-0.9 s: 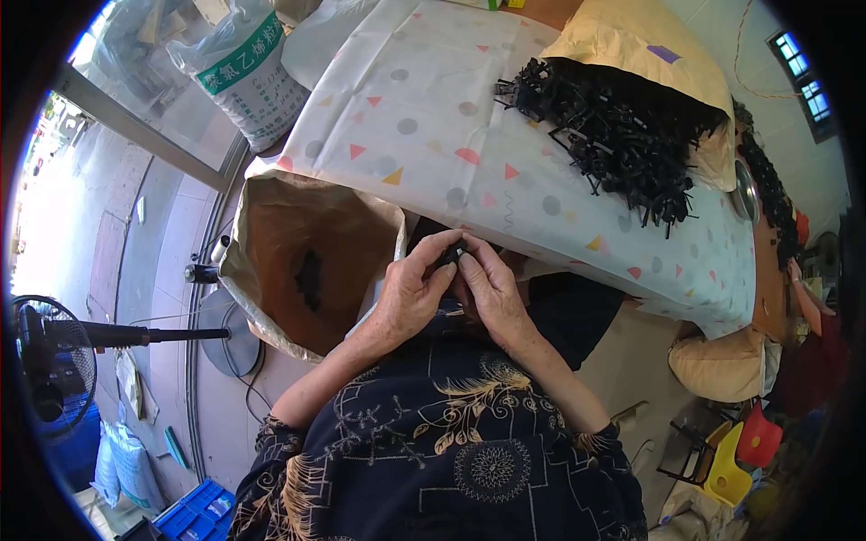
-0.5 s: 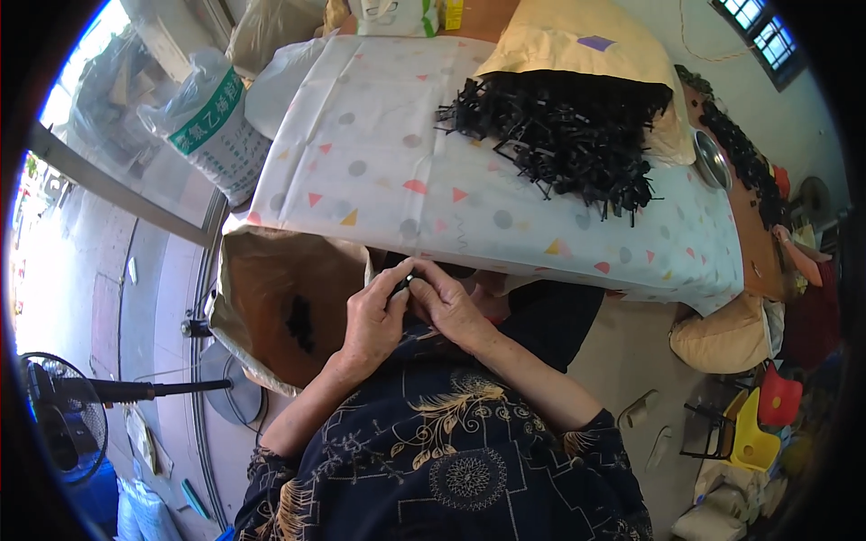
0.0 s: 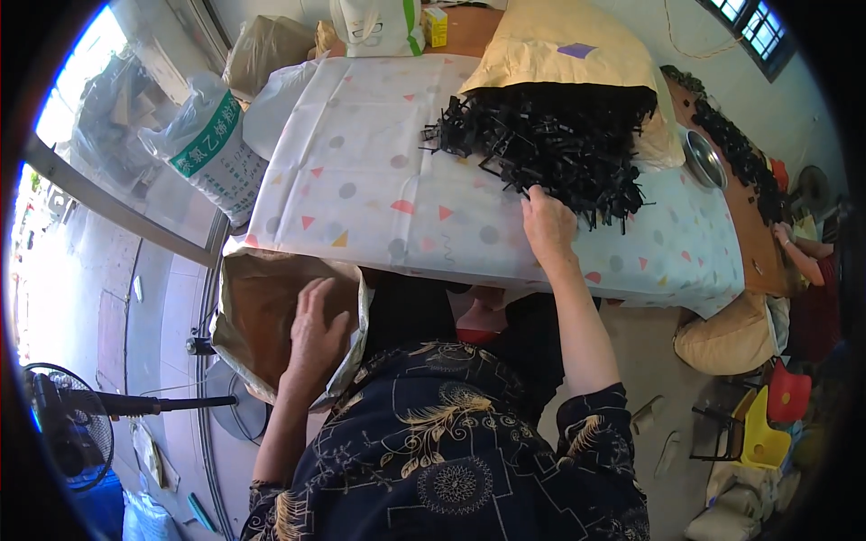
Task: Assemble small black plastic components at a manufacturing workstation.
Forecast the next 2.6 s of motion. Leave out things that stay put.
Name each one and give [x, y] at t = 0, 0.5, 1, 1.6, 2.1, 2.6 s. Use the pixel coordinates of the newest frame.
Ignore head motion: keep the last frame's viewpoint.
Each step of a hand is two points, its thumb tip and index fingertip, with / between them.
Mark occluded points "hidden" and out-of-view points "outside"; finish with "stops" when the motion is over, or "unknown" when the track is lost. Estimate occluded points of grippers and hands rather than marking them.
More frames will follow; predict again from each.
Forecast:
small black plastic component: hidden [464, 188] [394, 228] [401, 288] [413, 305] [405, 292]
left hand: [340, 318]/[330, 283] [403, 272]/[406, 252] [390, 239]/[389, 214] [413, 298]/[406, 271] [418, 318]/[415, 292] [408, 298]/[404, 280]
right hand: [521, 203]/[533, 198] [468, 173]/[468, 183] [414, 242]/[411, 244] [430, 303]/[431, 292] [424, 307]/[426, 303] [418, 298]/[415, 292]

